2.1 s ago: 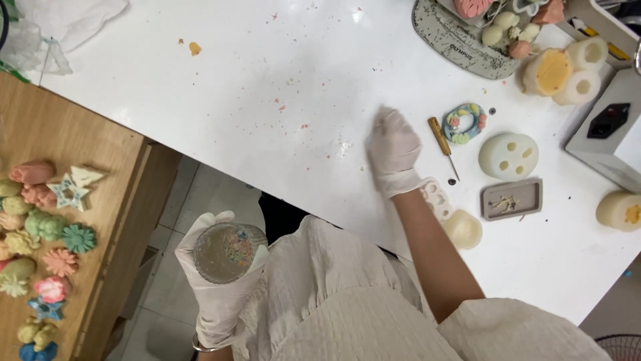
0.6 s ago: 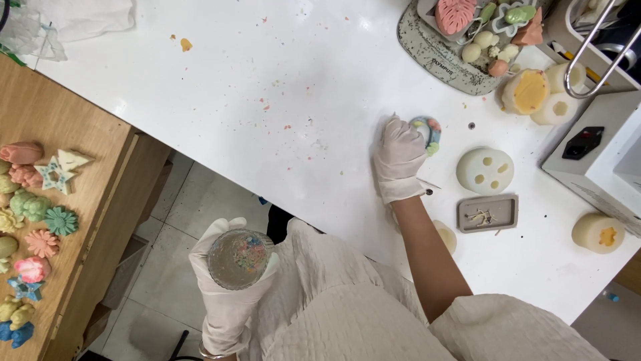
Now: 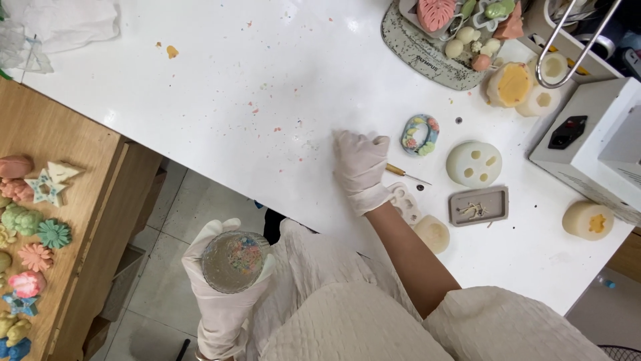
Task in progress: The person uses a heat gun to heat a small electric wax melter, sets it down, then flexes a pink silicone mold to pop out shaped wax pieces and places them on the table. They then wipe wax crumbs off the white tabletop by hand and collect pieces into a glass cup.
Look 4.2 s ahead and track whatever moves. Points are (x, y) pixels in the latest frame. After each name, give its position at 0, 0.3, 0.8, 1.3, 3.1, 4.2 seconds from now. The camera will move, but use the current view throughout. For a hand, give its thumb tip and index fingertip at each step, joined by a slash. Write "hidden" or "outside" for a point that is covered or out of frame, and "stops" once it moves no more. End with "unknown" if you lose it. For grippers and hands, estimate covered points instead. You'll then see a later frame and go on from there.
ribbed glass cup: (233, 262) (236, 261) (232, 265) (231, 269) hidden (225, 297)
floral wax wreath ring: (420, 134) (420, 134) (420, 134) (464, 134) (54, 162) (54, 162)
small clear plastic scraper: (340, 133) (386, 98) (329, 118) (373, 136) stops
left hand: (268, 263)/(218, 231) (270, 259)/(227, 241) (267, 258)/(241, 258) (266, 268)/(239, 246) unknown
right hand: (358, 136)/(357, 141) (388, 105)/(391, 111) (343, 119)/(342, 128) (421, 132)/(460, 98) (363, 149)/(372, 144) (403, 131)/(401, 123)

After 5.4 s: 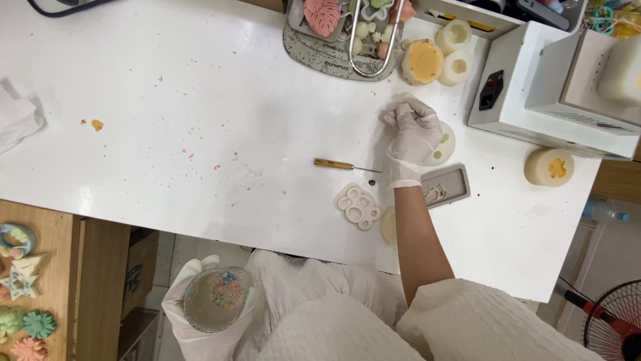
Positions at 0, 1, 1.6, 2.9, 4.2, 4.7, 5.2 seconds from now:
ribbed glass cup: (217, 298) (223, 295) (222, 293) (220, 293) (223, 284) (306, 234) (296, 233)
small clear plastic scraper: (389, 117) hidden hidden (388, 85) (320, 132) (344, 126) (314, 138)
left hand: (252, 290)/(225, 278) (258, 292)/(218, 260) (257, 292)/(208, 259) (254, 290)/(212, 260) (258, 281)/(200, 260) (322, 250)/(296, 201) (269, 150)/(259, 145)
right hand: (401, 102)/(408, 97) (420, 94)/(421, 93) (411, 88)/(413, 85) (389, 90)/(393, 87) (320, 142)/(324, 136) (347, 136)/(346, 131) (322, 144)/(319, 139)

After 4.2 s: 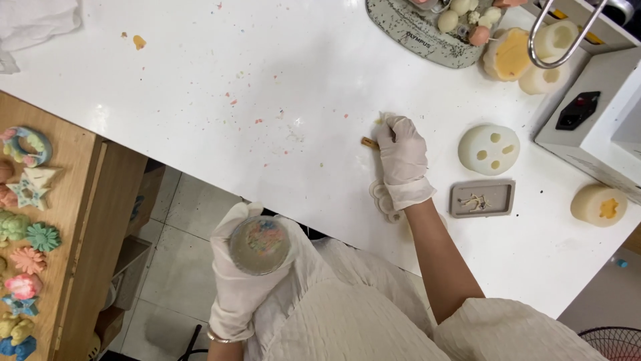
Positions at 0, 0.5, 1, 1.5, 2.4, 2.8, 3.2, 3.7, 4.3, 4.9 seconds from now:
ribbed glass cup: (259, 245) (347, 217) (340, 214) (340, 214) (340, 214) (340, 214) (340, 214) (340, 214) (340, 214) (292, 231)
wooden-handled needle tool: (375, 144) (375, 144) (375, 144) (375, 144) (375, 144) (379, 155) (387, 170) (394, 174) (330, 174) (330, 174)
small clear plastic scraper: (383, 118) (407, 119) (375, 123) (428, 103) (401, 111) (368, 120) (442, 116) (430, 106) (342, 120) (342, 135)
left hand: (294, 251)/(244, 215) (358, 237)/(346, 181) (331, 123)/(322, 115) (298, 134)/(287, 141) (320, 113)/(310, 113) (257, 201)/(243, 222) (304, 178)/(297, 169) (382, 178)/(376, 178) (328, 253)/(298, 169) (316, 252)/(289, 199)
right hand: (380, 129)/(386, 123) (408, 129)/(409, 125) (382, 132)/(381, 126) (428, 114)/(433, 107) (403, 115)/(409, 115) (367, 132)/(367, 122) (435, 123)/(435, 122) (417, 114)/(417, 114) (353, 130)/(351, 122) (339, 145)/(341, 140)

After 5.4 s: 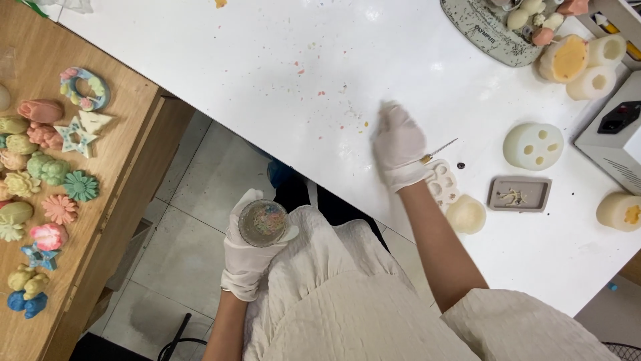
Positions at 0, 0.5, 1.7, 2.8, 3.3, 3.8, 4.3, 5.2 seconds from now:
ribbed glass cup: (263, 223) (255, 224) (243, 230) (222, 212) (205, 203) (199, 191) (227, 189) (243, 184)
small clear plastic scraper: (387, 105) (352, 122) hidden hidden hidden (397, 61) (333, 64) outside
left hand: (295, 234)/(255, 196) (285, 236)/(250, 200) (279, 239)/(251, 226) (248, 234)/(219, 187) (232, 226)/(207, 178) (229, 211)/(200, 167) (256, 200)/(237, 176) (273, 192)/(241, 167)
right hand: (388, 113)/(388, 112) (349, 128)/(353, 123) (370, 154)/(373, 149) (408, 156)/(408, 161) (383, 139)/(385, 135) (394, 69)/(396, 66) (352, 22)/(358, 27) outside

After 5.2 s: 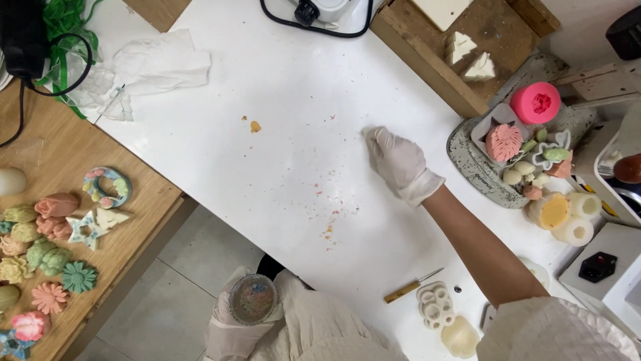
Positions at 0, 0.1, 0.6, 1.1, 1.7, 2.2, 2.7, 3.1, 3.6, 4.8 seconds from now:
ribbed glass cup: (252, 299) (250, 300) (247, 302) (247, 303) (242, 313) (240, 315) (240, 318) (243, 316) (239, 322) (244, 315)
small clear plastic scraper: (369, 133) (385, 119) (371, 115) (350, 146) (359, 90) (342, 105) (322, 124) (315, 169) (317, 173) (339, 186)
left hand: (280, 308)/(252, 279) (279, 309)/(248, 279) (276, 309)/(243, 283) (277, 311)/(243, 281) (277, 315)/(251, 301) (275, 316)/(244, 299) (272, 321)/(247, 303) (274, 319)/(234, 294) (271, 322)/(225, 302) (274, 325)/(237, 292)
right hand: (374, 133)/(376, 141) (383, 113)/(387, 117) (377, 127)/(380, 119) (377, 134)/(387, 119) (381, 99)/(376, 81) (345, 121)/(347, 123) (328, 133)/(321, 126) (316, 155)/(316, 152) (328, 168)/(322, 160) (353, 187)/(341, 177)

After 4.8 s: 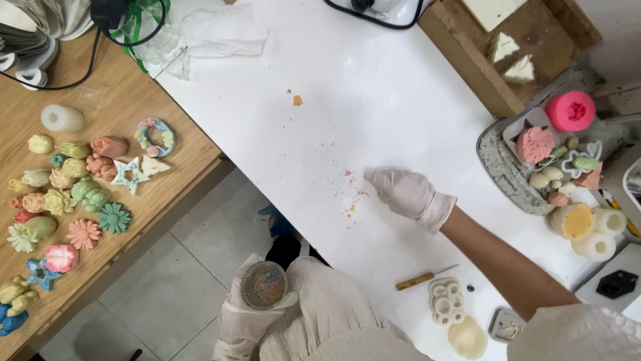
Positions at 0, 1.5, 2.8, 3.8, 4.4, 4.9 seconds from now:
ribbed glass cup: (264, 285) (219, 223) (213, 221) (247, 88) (185, 117) (198, 235)
small clear plastic scraper: (369, 174) (315, 94) (305, 83) outside (247, 28) (245, 27)
left hand: (293, 298)/(259, 263) (240, 234)/(218, 205) (233, 234)/(209, 202) (264, 109)/(222, 44) (204, 150)/(188, 90) (215, 255)/(204, 204)
right hand: (383, 177)/(372, 166) (327, 82)/(327, 84) (312, 72)/(311, 75) outside/(266, 0) (262, 31)/(255, 33) (252, 50)/(252, 60)

